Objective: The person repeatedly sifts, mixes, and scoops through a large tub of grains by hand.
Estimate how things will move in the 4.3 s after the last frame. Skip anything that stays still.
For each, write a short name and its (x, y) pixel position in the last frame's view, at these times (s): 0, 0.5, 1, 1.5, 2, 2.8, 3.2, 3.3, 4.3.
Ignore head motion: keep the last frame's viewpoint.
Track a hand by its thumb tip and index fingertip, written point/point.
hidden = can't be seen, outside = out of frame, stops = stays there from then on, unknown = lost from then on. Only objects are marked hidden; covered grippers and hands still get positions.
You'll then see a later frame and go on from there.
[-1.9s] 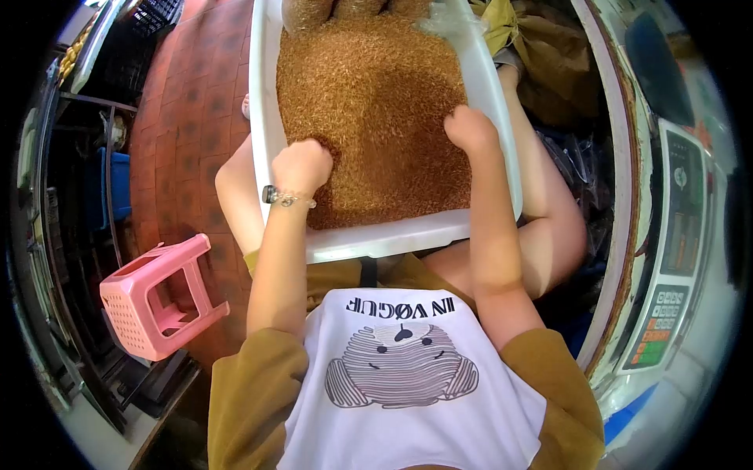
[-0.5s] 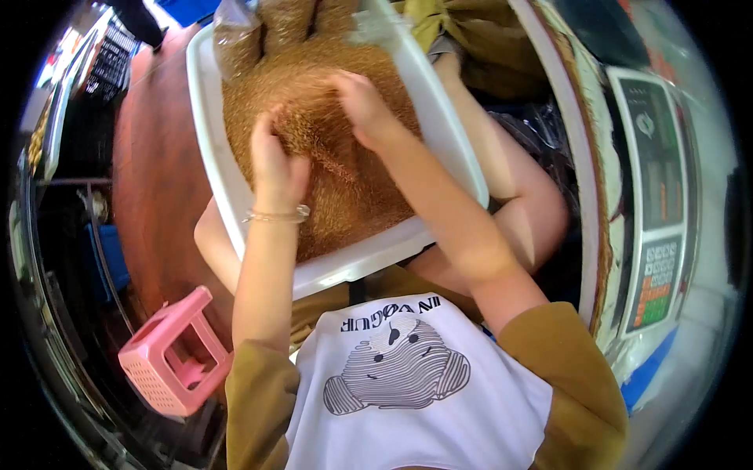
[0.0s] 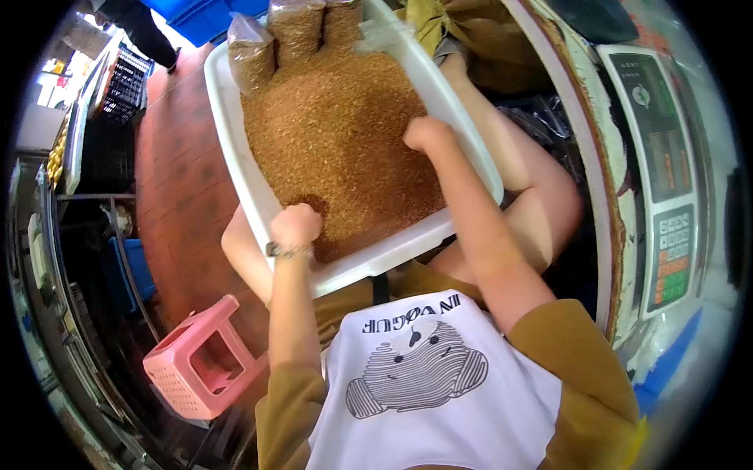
left hand: (313, 214)/(305, 219) (343, 228)/(339, 228) (346, 204)/(356, 207) (307, 176)/(328, 169) (320, 177)/(341, 174) (288, 122)/(301, 116) (325, 230)/(319, 233) (334, 238)/(327, 239) (284, 129)/(302, 116)
right hand: (414, 139)/(415, 137) (417, 180)/(422, 184) (373, 187)/(369, 192) (379, 120)/(368, 121) (394, 105)/(384, 101) (391, 114)/(381, 111) (413, 132)/(420, 141) (412, 156)/(416, 161) (346, 98)/(323, 103)

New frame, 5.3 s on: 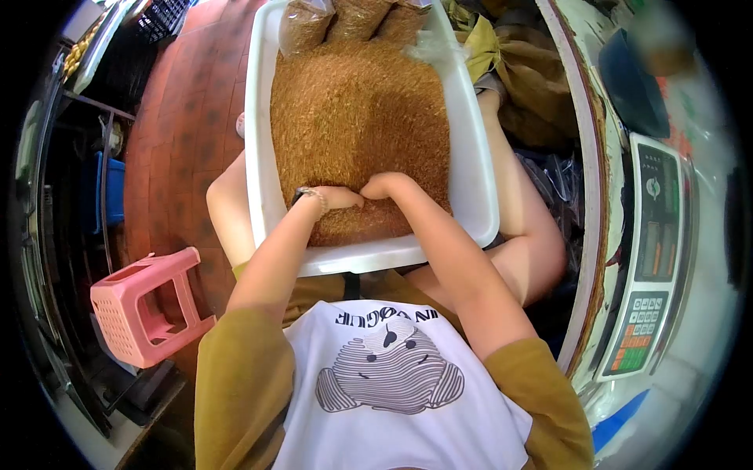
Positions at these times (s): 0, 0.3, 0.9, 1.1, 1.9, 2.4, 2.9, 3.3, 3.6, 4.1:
left hand: (363, 206)/(356, 206) (354, 206)/(351, 208) (329, 119)/(348, 110) (316, 126)/(319, 112) (347, 179)/(356, 185) (345, 94)/(336, 89) (333, 179)/(333, 187) (334, 138)/(357, 132) (337, 74)/(349, 73) (339, 183)/(324, 162)
right hand: (365, 200)/(371, 193) (370, 202)/(374, 213) (389, 111)/(379, 103) (398, 125)/(396, 113) (390, 165)/(389, 171) (381, 83)/(380, 81) (403, 167)/(400, 166) (389, 135)/(367, 132) (392, 76)/(375, 73) (394, 152)/(395, 146)

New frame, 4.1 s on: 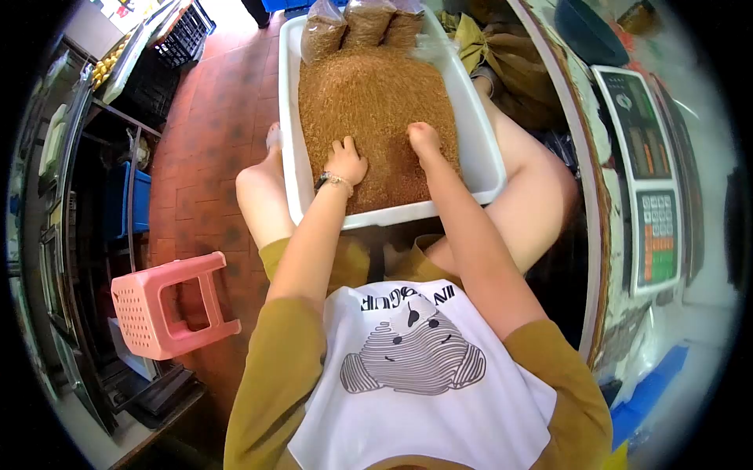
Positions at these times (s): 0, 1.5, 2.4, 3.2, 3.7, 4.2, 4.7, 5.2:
left hand: (362, 159)/(348, 143) (348, 162)/(350, 168) (351, 148)/(368, 148) (348, 140)/(355, 140) (345, 109)/(349, 100) (350, 151)/(330, 153) (344, 144)/(352, 155) (335, 88)/(353, 81)
right hand: (408, 131)/(408, 128) (401, 166)/(401, 171) (388, 148)/(382, 156) (398, 129)/(386, 127) (409, 137)/(408, 138) (427, 146)/(435, 152) (407, 147)/(404, 161) (397, 83)/(383, 81)

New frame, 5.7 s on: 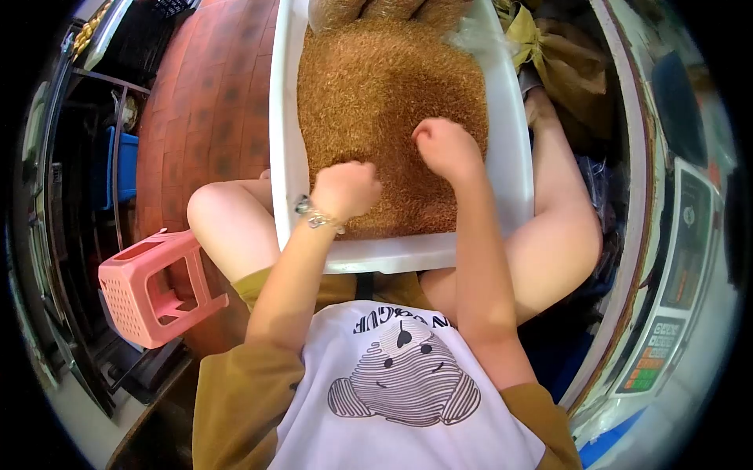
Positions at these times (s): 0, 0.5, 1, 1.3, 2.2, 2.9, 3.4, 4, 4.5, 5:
left hand: (373, 179)/(366, 178) (382, 175)/(377, 174) (379, 158)/(377, 131) (372, 146)/(371, 133) (364, 117)/(352, 124) (371, 115)/(355, 128) (379, 150)/(365, 157) (363, 146)/(369, 155) (360, 59)/(366, 67) (361, 52)/(368, 61)
right hand: (424, 140)/(419, 138) (394, 166)/(394, 151) (391, 158)/(393, 138) (384, 148)/(387, 139) (384, 127)/(385, 125) (379, 130)/(388, 129) (383, 160)/(390, 160) (394, 153)/(385, 164) (412, 63)/(402, 67) (422, 64)/(417, 72)

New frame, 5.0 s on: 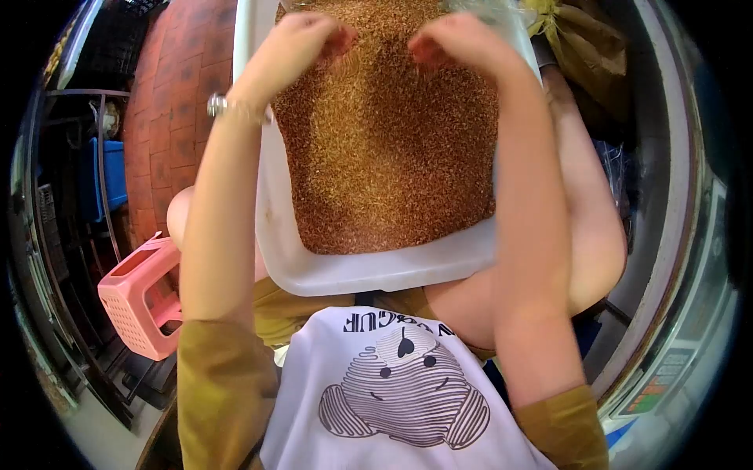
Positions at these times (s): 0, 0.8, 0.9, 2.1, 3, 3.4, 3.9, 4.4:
left hand: (336, 29)/(348, 39) (352, 180)/(329, 163) (363, 185)/(342, 164) (350, 84)/(359, 91) (345, 178)/(335, 170) (345, 166)/(339, 170) (344, 130)/(361, 134) (333, 51)/(352, 52)
right hand: (417, 40)/(412, 49) (380, 162)/(385, 165) (379, 161)/(382, 165) (417, 71)/(384, 77) (414, 181)/(425, 187) (400, 177)/(387, 187) (404, 129)/(387, 136) (412, 31)/(414, 28)

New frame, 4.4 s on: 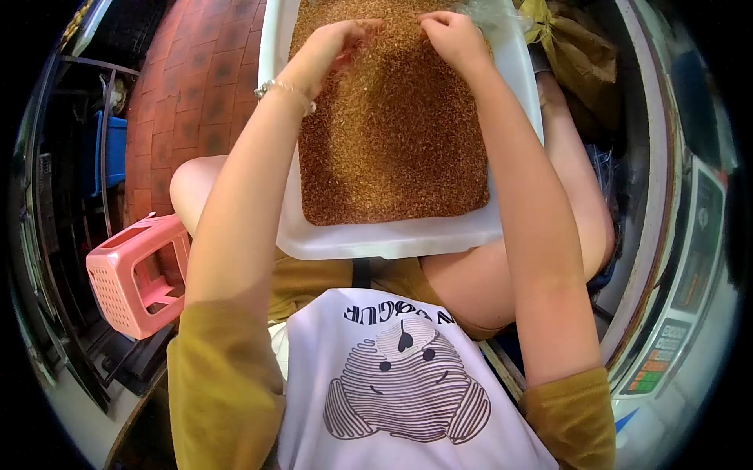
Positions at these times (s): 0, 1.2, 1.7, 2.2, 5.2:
left hand: (357, 33)/(371, 37) (364, 151)/(353, 155) (360, 105)/(367, 115) outside unknown
right hand: (424, 26)/(425, 25) (413, 155)/(408, 166) (406, 109)/(391, 121) outside unknown

